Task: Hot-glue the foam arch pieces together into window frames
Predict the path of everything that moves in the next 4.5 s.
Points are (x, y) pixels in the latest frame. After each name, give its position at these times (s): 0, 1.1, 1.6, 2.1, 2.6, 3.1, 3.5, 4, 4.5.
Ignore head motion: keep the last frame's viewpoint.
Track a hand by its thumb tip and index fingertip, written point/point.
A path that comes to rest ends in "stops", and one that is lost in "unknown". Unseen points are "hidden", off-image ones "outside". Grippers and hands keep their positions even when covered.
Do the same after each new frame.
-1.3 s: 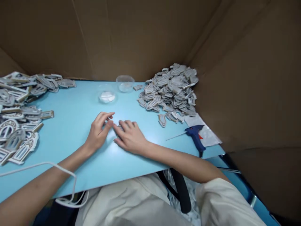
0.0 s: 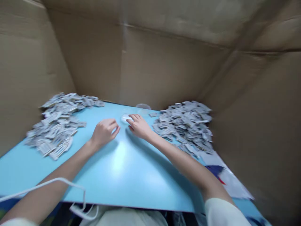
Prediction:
white foam arch window piece: hidden hidden (132, 145) (145, 146) (144, 146) (144, 146) (136, 143) (137, 140) (137, 140)
white foam arch window piece: hidden hidden (125, 149) (124, 137) (128, 138) (131, 146) (128, 144) stops
white foam arch window piece: hidden hidden hidden (117, 139) (109, 135) stops
left hand: (119, 127)/(117, 130) (78, 112)/(79, 109) (123, 138)/(125, 137) (116, 143)/(125, 140) (126, 145)/(130, 139) (133, 150)/(132, 149) (131, 148)/(130, 145) (128, 137)/(128, 136) (122, 125)/(122, 123)
right hand: (130, 126)/(127, 122) (109, 134)/(105, 132) (138, 156)/(129, 156) (141, 149)/(144, 144) unknown

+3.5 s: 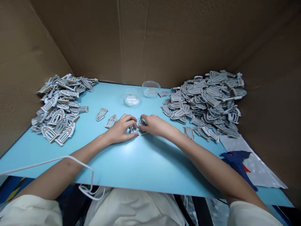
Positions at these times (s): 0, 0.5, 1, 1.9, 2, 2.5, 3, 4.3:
white foam arch window piece: (142, 127) (143, 124) (143, 124) (143, 124) (143, 124) (144, 128) (144, 129) (138, 134)
small translucent white sheet: hidden hidden (124, 104) (130, 94) (134, 92) (143, 123) (142, 127) hidden
left hand: (137, 133)/(136, 130) (133, 121)/(133, 120) (124, 108)/(125, 106) (126, 112)/(127, 114) (127, 115)/(128, 117) (136, 128)/(137, 130) (136, 128)/(134, 130) (136, 140)/(138, 129)
right hand: (141, 124)/(143, 121) (126, 97)/(128, 95) (127, 102)/(126, 103) (127, 90)/(128, 92) (131, 91)/(130, 93) (145, 126)/(141, 123) (145, 127)/(142, 126) (138, 131)/(134, 130)

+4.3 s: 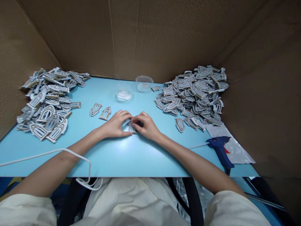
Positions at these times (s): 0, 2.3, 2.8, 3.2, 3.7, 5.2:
white foam arch window piece: (133, 127) hidden hidden (142, 123) (136, 121) (135, 121)
white foam arch window piece: hidden hidden (136, 133) (136, 125) (127, 139) (127, 139)
blue hot glue gun: (220, 148) (220, 148) (239, 141) (179, 111) (151, 123) (147, 124)
left hand: (132, 133)/(133, 123) (170, 151)/(171, 145) (165, 124)/(166, 122) (144, 131)/(139, 115) (140, 129)/(134, 116) (140, 129)/(135, 117)
right hand: (133, 125)/(130, 124) (249, 155)/(237, 155) (231, 143)/(231, 145) (169, 114)/(167, 117) (145, 125)/(152, 130) (144, 123)/(150, 128)

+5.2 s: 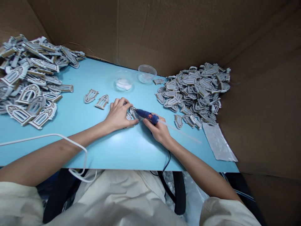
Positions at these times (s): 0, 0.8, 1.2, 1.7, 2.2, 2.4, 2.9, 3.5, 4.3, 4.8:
white foam arch window piece: (134, 113) (137, 116) (136, 116) (136, 116) (136, 115) (136, 116) (136, 116) (139, 122) (145, 108) (145, 108)
white foam arch window piece: (129, 116) (129, 116) (129, 116) (129, 116) (129, 116) (129, 116) (129, 116) (125, 128) (130, 119) (130, 119)
blue hot glue gun: (148, 117) (168, 109) (153, 117) (149, 118) (150, 118) (149, 118) (150, 118) (153, 120) (145, 123) (145, 123)
left hand: (138, 122)/(134, 108) (136, 122)/(140, 105) (139, 125)/(136, 110) (139, 123)/(136, 111) (139, 124)/(135, 111) (139, 124)/(135, 111) (138, 124)/(135, 111) (131, 132)/(129, 113) (132, 126)/(128, 115) (132, 126)/(128, 115)
right hand: (144, 116)/(149, 121) (164, 109)/(158, 115) (149, 118)/(153, 125) (144, 120)/(149, 125) (145, 120)/(149, 125) (144, 120)/(149, 125) (145, 121)/(151, 126) (149, 121)/(143, 126) (141, 125)/(149, 131) (140, 125)/(149, 132)

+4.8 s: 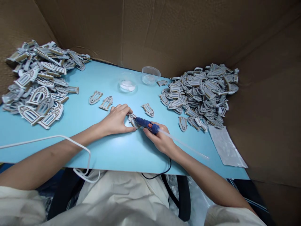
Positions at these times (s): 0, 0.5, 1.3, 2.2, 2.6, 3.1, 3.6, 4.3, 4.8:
white foam arch window piece: (134, 121) (133, 121) (135, 125) (133, 121) (133, 122) (133, 121) (135, 123) (134, 121) (145, 140)
blue hot glue gun: (148, 126) (148, 125) (175, 112) (149, 124) (149, 124) (149, 125) (185, 104) (169, 119) (175, 120)
left hand: (135, 128)/(132, 116) (135, 128)/(131, 116) (134, 133)/(141, 114) (136, 131)/(133, 117) (136, 132)/(133, 118) (136, 131)/(133, 117) (137, 131)/(133, 118) (135, 131)/(134, 116) (142, 153)/(154, 130)
right hand: (143, 127)/(152, 134) (143, 128)/(152, 135) (170, 112)/(163, 118) (143, 127)/(151, 133) (143, 126)/(153, 133) (142, 127)/(151, 134) (174, 105)/(173, 112) (168, 118)/(168, 111) (158, 125)/(165, 137)

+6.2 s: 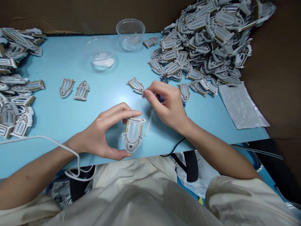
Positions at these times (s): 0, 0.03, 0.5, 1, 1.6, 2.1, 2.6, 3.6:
white foam arch window piece: (136, 86) (136, 86) (135, 89) (137, 104) (133, 123) (123, 138) (120, 133) (121, 113)
white foam arch window piece: (134, 134) (134, 134) (130, 126) (118, 110) (111, 132) (114, 122) (117, 116) (125, 114)
left hand: (134, 150)/(148, 115) (134, 151)/(148, 116) (135, 139)/(138, 111) (124, 121)/(122, 97) (120, 150)/(121, 107) unknown
right hand: (143, 91)/(143, 100) (143, 93)/(141, 94) (137, 97)/(133, 76) (135, 113)/(129, 83) (132, 152)/(140, 78) (124, 159)/(113, 116) (121, 159)/(113, 118) (135, 130)/(131, 102)

